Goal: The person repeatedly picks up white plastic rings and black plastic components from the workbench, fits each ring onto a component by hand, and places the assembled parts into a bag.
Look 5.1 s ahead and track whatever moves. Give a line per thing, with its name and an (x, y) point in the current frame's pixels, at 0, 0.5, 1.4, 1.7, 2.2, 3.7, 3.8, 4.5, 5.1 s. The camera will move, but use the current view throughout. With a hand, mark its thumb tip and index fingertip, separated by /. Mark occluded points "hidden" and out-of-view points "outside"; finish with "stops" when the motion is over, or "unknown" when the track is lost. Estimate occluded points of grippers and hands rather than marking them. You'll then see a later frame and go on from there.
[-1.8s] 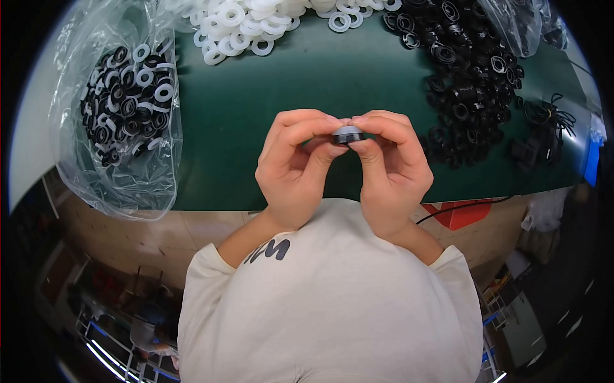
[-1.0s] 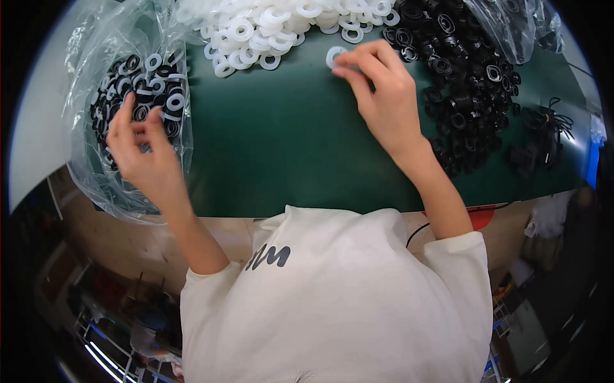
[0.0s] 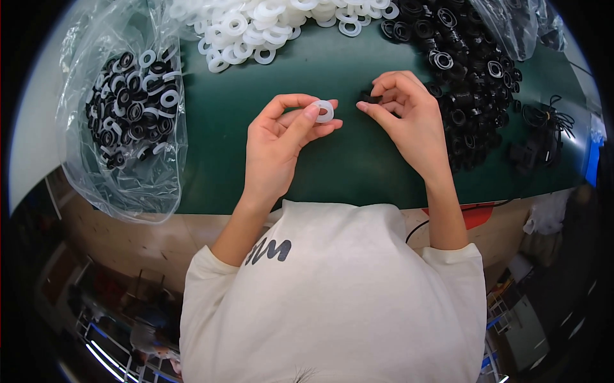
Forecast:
white plastic ring: (322, 111) (337, 108) (342, 120) (340, 131) (392, 87) (358, 115) (358, 116) (357, 130) (346, 134)
black plastic component: (369, 98) (356, 105) (344, 130) (343, 139) (394, 97) (353, 130) (352, 131) (361, 140) (351, 141)
left hand: (311, 109)/(318, 103) (328, 116)/(335, 95) (334, 132)/(346, 111) (337, 142)/(331, 124) (356, 35)/(333, 27) (332, 115)/(349, 96) (332, 116)/(351, 98) (337, 137)/(360, 111) (341, 140)/(324, 111)
right hand: (366, 107)/(368, 88) (355, 122)/(357, 107) (358, 127)/(359, 120) (356, 128)/(350, 114) (386, 91)/(384, 72) (364, 127)/(369, 119) (363, 127)/(368, 121) (372, 133)/(375, 128) (358, 137)/(355, 123)

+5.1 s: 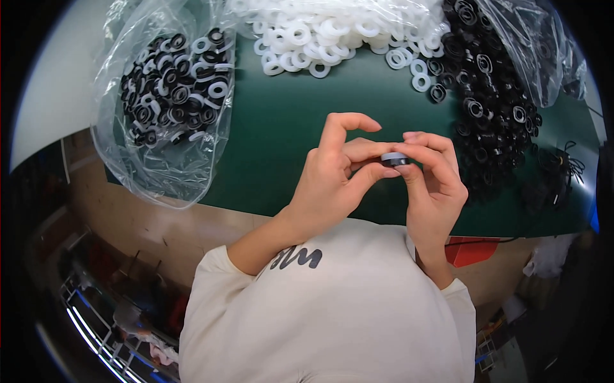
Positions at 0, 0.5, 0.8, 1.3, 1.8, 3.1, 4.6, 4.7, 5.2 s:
white plastic ring: (421, 82) (421, 82) (416, 86) (373, 124) (382, 141) (383, 158) hidden hidden hidden
black plastic component: hidden hidden hidden (451, 112) (396, 145) (379, 163) hidden hidden hidden
white plastic ring: (418, 68) (418, 68) (418, 68) (418, 68) (418, 68) (418, 68) (375, 133) (376, 135) (376, 144)
black plastic component: (437, 93) (437, 93) (437, 93) (437, 93) (437, 93) (437, 93) (373, 143) (374, 143) (374, 150)
left hand: (381, 161)/(370, 131) (177, 88)/(174, 79) (271, 94)/(272, 71) (374, 135)/(377, 122) (366, 134)/(383, 120) (369, 157)/(374, 144) (371, 149)/(357, 122) (371, 148)/(352, 120) (372, 151)/(366, 125)
right hand: (397, 161)/(397, 147) (402, 114)/(409, 100) (411, 98)/(422, 85) (404, 125)/(407, 124) (394, 157)/(404, 124) (383, 169)/(390, 151) (389, 147)/(385, 133) (388, 148)/(384, 132) (383, 159)/(383, 142)

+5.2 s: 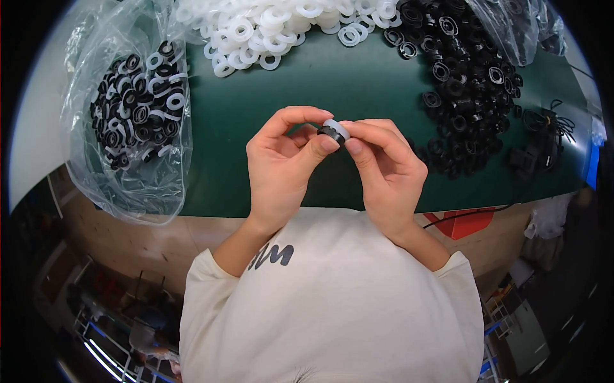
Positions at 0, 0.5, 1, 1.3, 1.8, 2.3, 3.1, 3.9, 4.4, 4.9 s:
white plastic ring: (337, 128) (339, 136) (258, 111) hidden hidden hidden hidden hidden hidden hidden
black plastic component: (331, 136) (336, 146) (255, 118) hidden hidden hidden hidden hidden hidden hidden
white plastic ring: (349, 35) (349, 35) (349, 35) (353, 34) (312, 93) (352, 100) (348, 127) hidden hidden hidden
black plastic component: (408, 50) (408, 50) (408, 50) (408, 50) (410, 50) (361, 107) (351, 135) hidden hidden hidden
white plastic ring: hidden hidden hidden hidden (356, 31) (356, 31) (356, 31) (356, 31) (336, 109) (345, 95)
black plastic component: (393, 36) (393, 36) (393, 36) (393, 36) (393, 36) (393, 36) (393, 36) (393, 36) (393, 36) (366, 106)
left hand: (333, 137)/(323, 111) (341, 148)/(329, 122) (234, 119)/(228, 106) (143, 108)/(128, 95) (298, 86)/(318, 80) (339, 107)/(350, 91) (343, 143)/(347, 121) (118, 117)/(113, 108) (328, 116)/(335, 96) (338, 100)/(343, 82)
right hand: (347, 143)/(344, 126) (339, 156)/(343, 134) (325, 127)/(329, 104) (352, 49)/(357, 37) (406, 65)/(414, 55) (366, 113)/(370, 100) (365, 132)/(370, 123) (370, 54)/(375, 42) (384, 83)/(383, 78) (358, 119)/(372, 106)

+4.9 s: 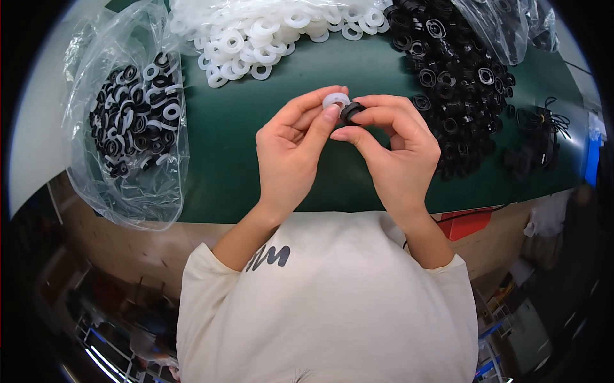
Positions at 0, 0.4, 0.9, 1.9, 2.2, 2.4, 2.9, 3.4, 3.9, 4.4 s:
white plastic ring: (336, 101) (346, 119) (352, 123) (351, 131) (312, 154) hidden hidden hidden hidden hidden
black plastic component: (352, 113) (360, 120) (365, 130) (349, 140) (307, 162) hidden hidden hidden hidden hidden
white plastic ring: hidden hidden (261, 72) (261, 72) (261, 72) (261, 72) (330, 115) (331, 122) (337, 118) (352, 129)
black plastic component: hidden hidden hidden hidden hidden hidden hidden (372, 120) (346, 144) (357, 138)
left hand: (326, 108)/(332, 90) (338, 129)/(350, 106) (339, 132)/(349, 109) (339, 145)/(329, 130) (288, 154)/(281, 138) (147, 127)/(135, 121) (316, 104)/(327, 89) (324, 125)/(327, 103) (332, 127)/(331, 106) (340, 144)/(341, 127)
right hand: (347, 125)/(359, 113) (355, 134)/(367, 125) (368, 129)/(375, 117) (350, 137)/(353, 125) (322, 146)/(319, 133) (283, 74)/(282, 60) (368, 127)/(372, 110) (381, 129)/(376, 124) (352, 147)/(353, 133) (366, 136)/(373, 127)

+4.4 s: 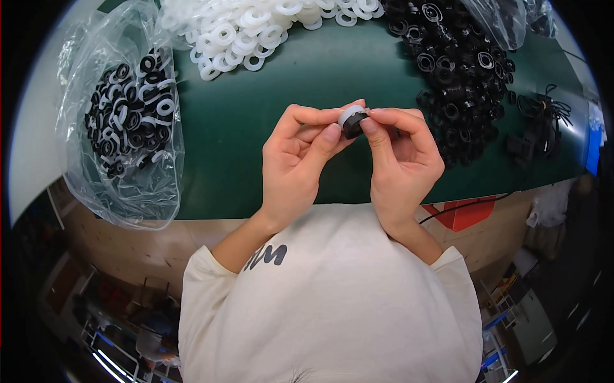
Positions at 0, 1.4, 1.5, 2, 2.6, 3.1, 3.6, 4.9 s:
white plastic ring: (349, 115) (351, 136) (336, 119) (255, 123) (191, 133) stops
black plastic component: (355, 124) (352, 144) (335, 128) (260, 129) (195, 136) stops
white plastic ring: hidden hidden hidden (277, 35) (313, 102) (337, 101) (338, 112) hidden
black plastic component: hidden hidden hidden hidden hidden (354, 95) (347, 121) hidden
white plastic ring: hidden hidden hidden hidden (305, 42) (305, 42) (305, 42) (295, 57)
left hand: (338, 131)/(338, 114) (343, 140)/(343, 126) (323, 131)/(322, 117) (153, 108)/(133, 97) (325, 112)/(323, 83) (335, 102)/(335, 83) (326, 119)/(333, 90) (152, 115)/(137, 100)
right hand: (364, 122)/(371, 113) (352, 136)/(359, 123) (339, 133)/(340, 117) (277, 57)/(288, 39) (374, 102)/(385, 88) (361, 98)/(366, 78) (354, 122)/(355, 108) (311, 71)/(307, 68)

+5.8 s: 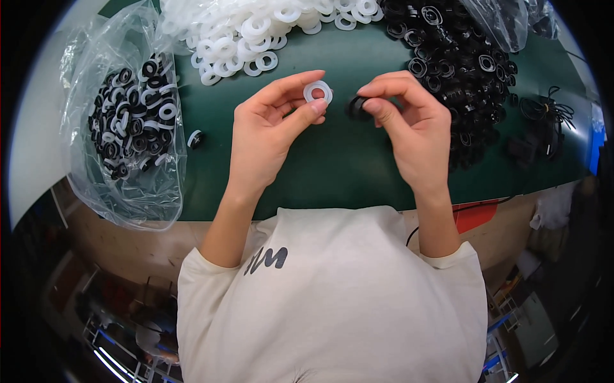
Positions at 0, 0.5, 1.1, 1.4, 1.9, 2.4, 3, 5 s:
white plastic ring: (318, 93) (333, 100) (346, 114) (346, 119) hidden hidden hidden hidden
black plastic component: (359, 107) (351, 123) (351, 124) (350, 127) hidden hidden hidden hidden
black plastic component: hidden hidden (329, 94) (329, 94) (335, 87) (246, 130) (304, 141) hidden
white plastic ring: (267, 60) (267, 60) (267, 60) (267, 60) (267, 60) (267, 60) (310, 108) hidden
white plastic ring: (253, 67) (253, 67) (253, 67) (253, 67) (253, 67) (253, 67) (253, 67) (287, 97)
left hand: (322, 104)/(320, 75) (327, 109)/(326, 89) (332, 130)/(339, 108) (340, 137)/(344, 115) (105, 148)/(94, 144) (267, 134)/(258, 104) (300, 141)/(293, 123) (257, 103)/(276, 88)
right hand: (369, 98)/(366, 91) (357, 119)/(356, 110) (357, 124)/(362, 114) (352, 123)/(356, 106) (335, 97)/(337, 77) (287, 112)/(288, 81) (327, 119)/(317, 94) (295, 103)/(304, 90)

